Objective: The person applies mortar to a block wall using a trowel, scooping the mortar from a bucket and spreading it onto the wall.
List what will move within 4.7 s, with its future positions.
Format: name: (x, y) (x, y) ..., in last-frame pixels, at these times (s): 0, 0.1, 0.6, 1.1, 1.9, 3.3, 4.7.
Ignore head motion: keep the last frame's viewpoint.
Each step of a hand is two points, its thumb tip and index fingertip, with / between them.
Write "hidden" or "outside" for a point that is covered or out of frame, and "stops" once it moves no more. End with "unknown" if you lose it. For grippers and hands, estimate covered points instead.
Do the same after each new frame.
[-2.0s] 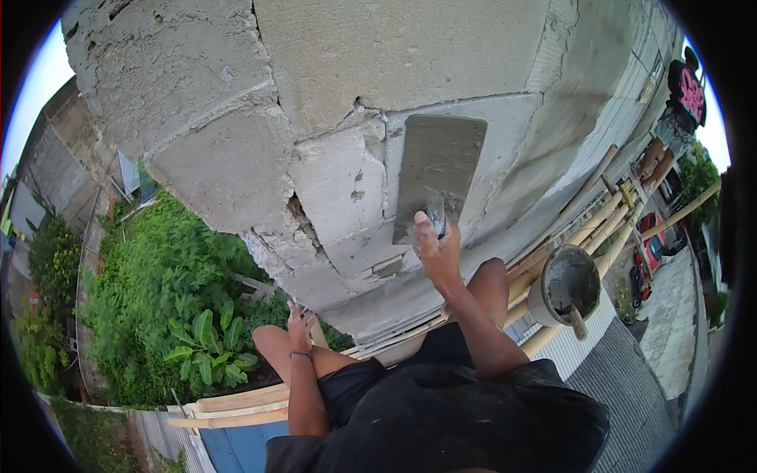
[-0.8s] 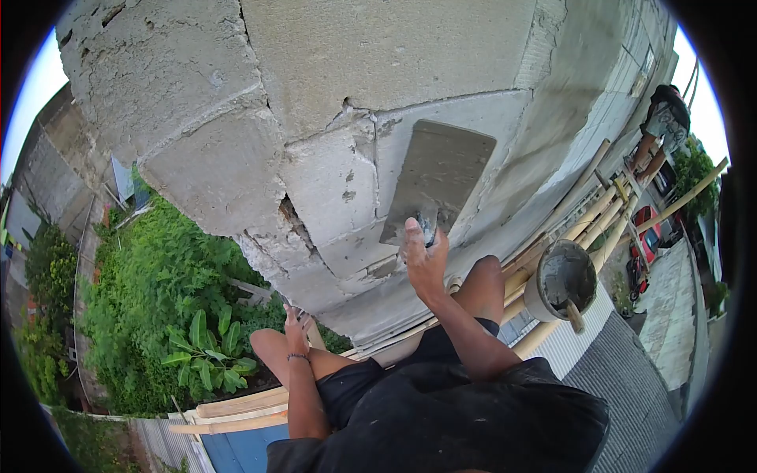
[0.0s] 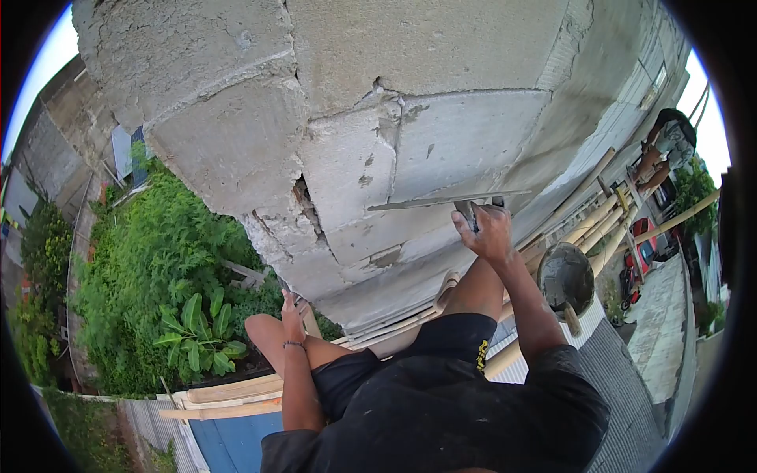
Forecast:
rectangular plastering float: (452, 201) (447, 198) (447, 199) (465, 190) (445, 170) (409, 253) (417, 187)
right hand: (453, 212)/(467, 212) (453, 212)/(470, 211) (454, 211)/(471, 210) (463, 208)/(478, 210) (455, 190)/(469, 191) (413, 264)/(423, 259) (431, 197)/(447, 192)

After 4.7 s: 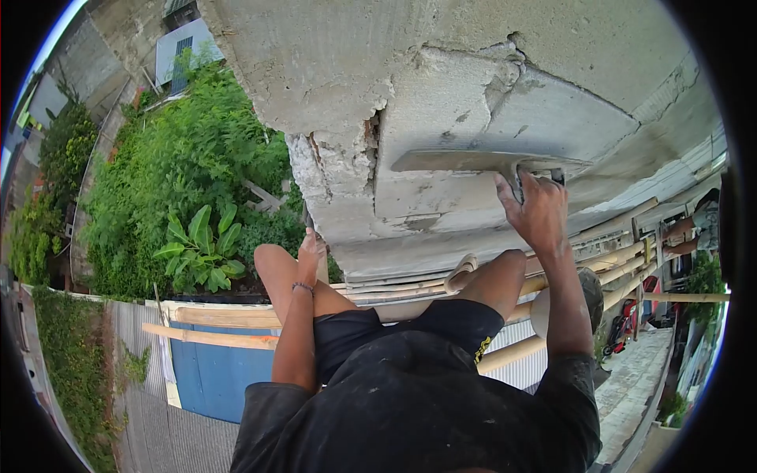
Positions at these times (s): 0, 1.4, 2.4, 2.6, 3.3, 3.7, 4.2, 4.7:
rectangular plastering float: (491, 163) (441, 156) (493, 254) (497, 261) (471, 262) (463, 251) (446, 246) (455, 247)
wooden-handled mortar trowel: (570, 335) (570, 335) (570, 335) (570, 335) (576, 332) (607, 320) (591, 314) (575, 333)
left hand: (309, 229)/(315, 231) (311, 230)/(321, 234) (469, 263)/(471, 241) (483, 257)/(484, 252) (454, 251)/(455, 268) (442, 245)/(454, 249) (424, 245)/(432, 243) (434, 246)/(441, 245)
right hand: (503, 179)/(519, 180) (410, 199)/(405, 215) (540, 313)/(513, 313) (593, 321)/(602, 330) (573, 347)/(573, 336) (606, 334)/(618, 330) (590, 340)/(609, 328) (590, 343)/(593, 344)

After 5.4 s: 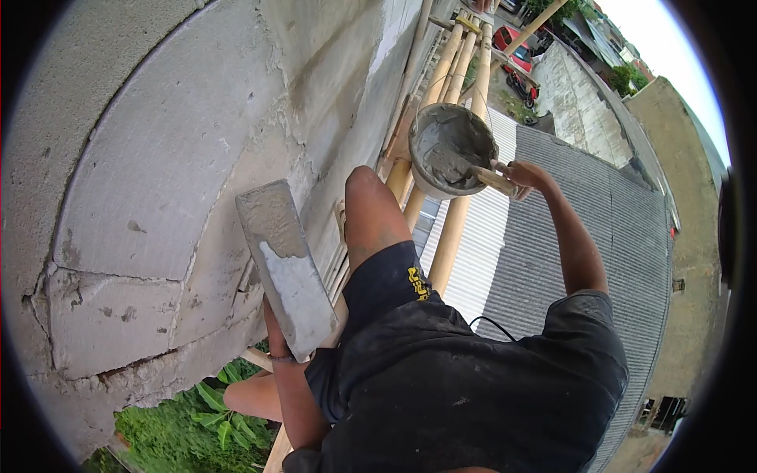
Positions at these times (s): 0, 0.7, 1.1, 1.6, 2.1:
rectangular plastering float: (286, 267) (314, 239) stops
wooden-handled mortar trowel: (473, 170) (476, 118) (464, 104) (467, 119) (477, 148)
left hand: (270, 287)/(284, 271) (288, 259)/(305, 248) stops
right hand: (499, 165)/(507, 178) (493, 127)/(501, 121) (488, 99)/(489, 100) (483, 111)/(479, 106) (481, 155)/(495, 151)

